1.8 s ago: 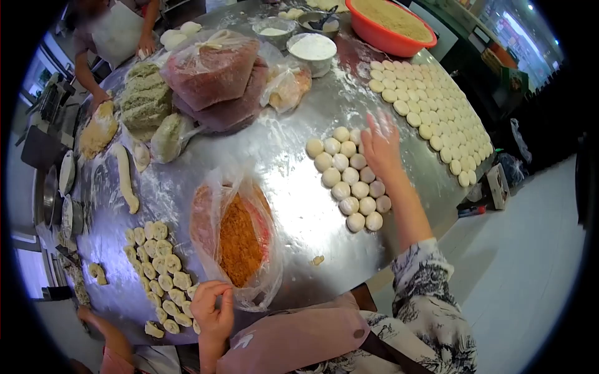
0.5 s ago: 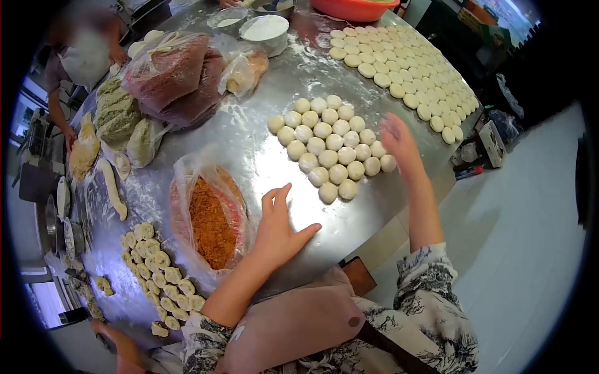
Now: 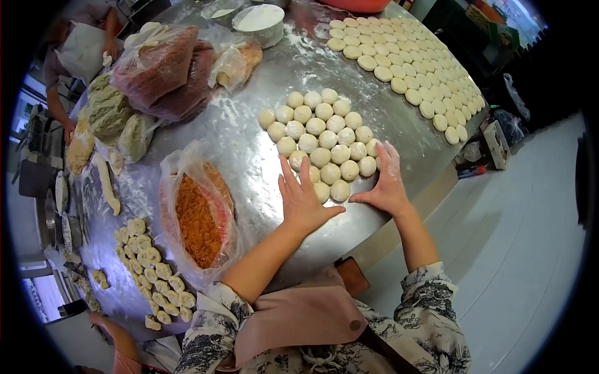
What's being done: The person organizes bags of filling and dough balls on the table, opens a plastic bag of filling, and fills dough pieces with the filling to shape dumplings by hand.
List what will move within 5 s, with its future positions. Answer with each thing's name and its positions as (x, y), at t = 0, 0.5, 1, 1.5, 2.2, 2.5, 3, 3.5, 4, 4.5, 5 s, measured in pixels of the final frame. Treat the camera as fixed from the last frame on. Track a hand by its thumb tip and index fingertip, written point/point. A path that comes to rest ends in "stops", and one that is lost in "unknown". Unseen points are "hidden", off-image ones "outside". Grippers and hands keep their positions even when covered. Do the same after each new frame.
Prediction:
cluster of round dough balls: (323, 142) (322, 143) (322, 142) (318, 133) (296, 68) stops
left hand: (339, 209)/(302, 156) (339, 201)/(297, 155) (338, 196)/(292, 143) (329, 177)/(286, 116) (308, 100)/(271, 58) (300, 103)/(271, 63) (260, 89)/(239, 74) (266, 84)/(251, 77) (244, 118)/(236, 112) (182, 257)/(170, 235) (168, 269)/(163, 254)
right hand: (353, 199)/(380, 144) (360, 194)/(375, 134) (352, 190)/(364, 125) (338, 172)/(354, 111) (319, 94)/(324, 48) (335, 88)/(332, 46) (340, 83)/(342, 61) (338, 85)/(344, 63) (356, 140)/(375, 122) (212, 146)/(219, 119) (232, 138)/(249, 108)

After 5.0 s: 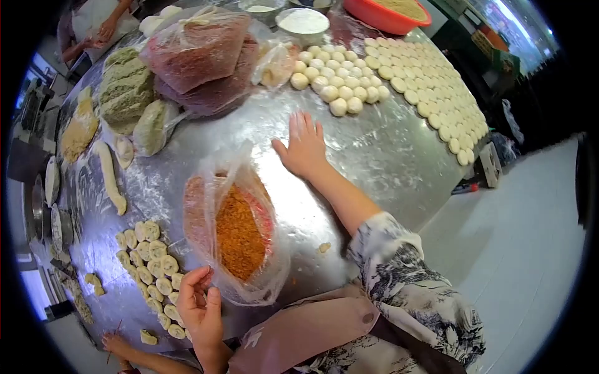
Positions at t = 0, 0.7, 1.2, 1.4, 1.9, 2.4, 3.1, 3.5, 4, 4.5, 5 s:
clear plastic bag of orange filling: (237, 231) (237, 231) (237, 231) (237, 231) (237, 231) (237, 231) (239, 229) (233, 216) (233, 218) (229, 209) (225, 219)
left hand: (215, 287)/(205, 270) (259, 308)/(248, 292) (251, 313)/(241, 298) (224, 315)/(216, 302) (232, 334)/(224, 323) (218, 310)/(210, 298) (244, 259)/(227, 235) (190, 213)/(169, 195) (180, 216)/(183, 218) (160, 220)/(153, 219) (233, 282)/(221, 262)
right hand: (276, 141)/(296, 114) (305, 226)/(296, 194) (316, 222)/(318, 191) (356, 216)/(359, 190) (328, 138)/(355, 128) (330, 154)/(335, 134) (295, 196)/(300, 174) (222, 195)/(234, 164) (234, 141)/(234, 153) (248, 135)/(253, 126) (269, 265)/(251, 242)

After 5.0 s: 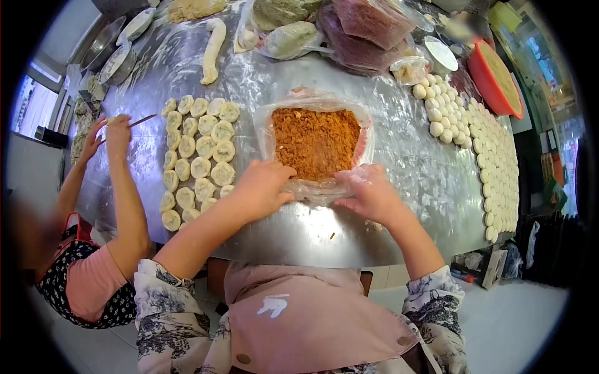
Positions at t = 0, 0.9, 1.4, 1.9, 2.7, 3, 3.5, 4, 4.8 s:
clear plastic bag of orange filling: (315, 145) (316, 152) (315, 168) (315, 163) stops
pale dough piece with hollow: (230, 221) (230, 221) (230, 221) (230, 221) (231, 218) (240, 226) (271, 211) (302, 197) (308, 181)
left hand: (293, 199)/(295, 174) (303, 210)/(300, 207) (305, 230)/(300, 219) (305, 231)/(301, 220) (229, 219)/(216, 203) (243, 229)/(234, 216) (271, 200)/(281, 192) (305, 186)/(312, 183) (303, 167)/(316, 158)
right hand: (338, 202)/(339, 173) (344, 212)/(349, 210) (337, 178)/(341, 173) (301, 138)/(302, 128) (330, 167)/(340, 152) (312, 190)/(320, 167) (315, 191)/(322, 169) (322, 191)/(322, 182) (313, 186)/(311, 163)

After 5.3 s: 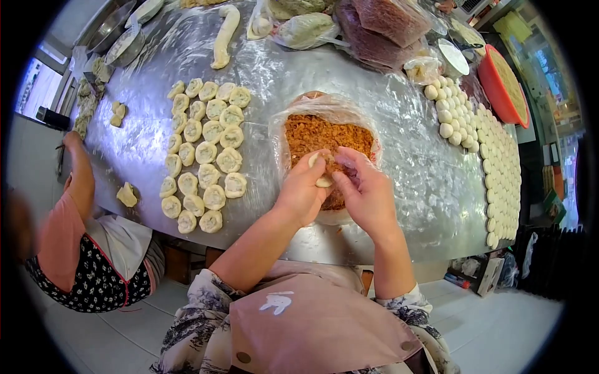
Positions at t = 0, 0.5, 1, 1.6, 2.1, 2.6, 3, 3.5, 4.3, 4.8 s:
pale dough piece with hollow: (321, 170) (322, 167) (323, 163) (331, 168) (337, 159) (323, 161) (335, 164) (317, 170) (321, 178) (317, 169)
left hand: (319, 157)/(328, 148) (325, 156)/(329, 147) (321, 150)/(329, 144) (342, 170)/(347, 152) (341, 156)/(352, 145) (334, 175)/(343, 138) (323, 155)/(345, 141) (291, 128)/(310, 158) (318, 146)/(338, 153) (323, 146)/(335, 155)
right hand: (338, 175)/(340, 153) (337, 168)/(341, 149) (331, 178)/(346, 140) (339, 168)/(333, 157) (363, 146)/(347, 140) (342, 149)/(327, 153) (345, 147)/(347, 124) (337, 159)/(341, 132) (344, 158)/(313, 168) (341, 168)/(320, 152)

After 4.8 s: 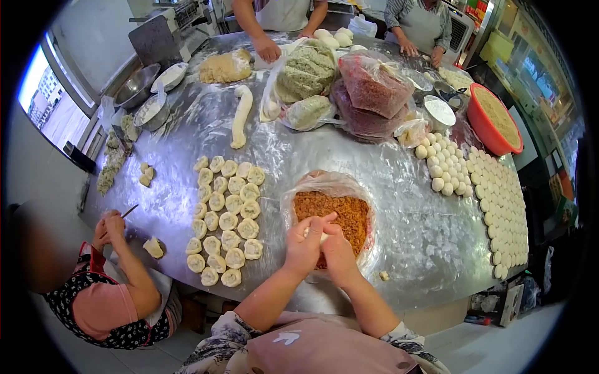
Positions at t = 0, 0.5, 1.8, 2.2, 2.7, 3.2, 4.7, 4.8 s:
pale dough piece with hollow: (318, 236) (324, 238) (333, 244) (407, 229) (438, 199) (432, 200) (457, 219) (458, 220)
left hand: (320, 218)/(332, 223) (323, 220)/(334, 223) (322, 222)/(339, 222) (311, 225)/(326, 222) (311, 231)/(320, 229) (315, 239)/(323, 237) (302, 250)/(311, 249) (292, 249)/(301, 248)
right hand: (333, 234)/(319, 222) (332, 234)/(324, 223) (344, 228)/(329, 230) (419, 216)/(407, 224) (429, 198)/(436, 196) (422, 200)/(432, 197) (450, 221)/(465, 210) (452, 225)/(469, 211)

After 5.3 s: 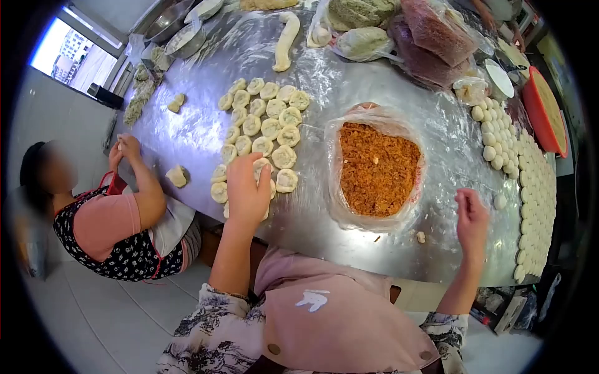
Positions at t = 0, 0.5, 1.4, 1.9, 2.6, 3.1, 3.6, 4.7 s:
pale dough piece with hollow: (284, 157) (289, 161) (361, 175) (364, 181) (369, 173) (376, 173) (373, 159) (366, 160)
left hand: (268, 168)/(260, 155) (288, 164)/(280, 151) (368, 168)/(375, 163) (368, 168)/(378, 172) (365, 154)/(380, 156) (374, 150)/(388, 147) (383, 152)/(391, 148) (370, 152)/(372, 142)
right hand: (462, 195)/(461, 194) (382, 191)/(400, 161) (378, 184)/(381, 174) (382, 186)/(381, 179) (387, 166)/(392, 156) (388, 170)/(386, 152) (391, 165)/(392, 150) (388, 168)/(392, 160)

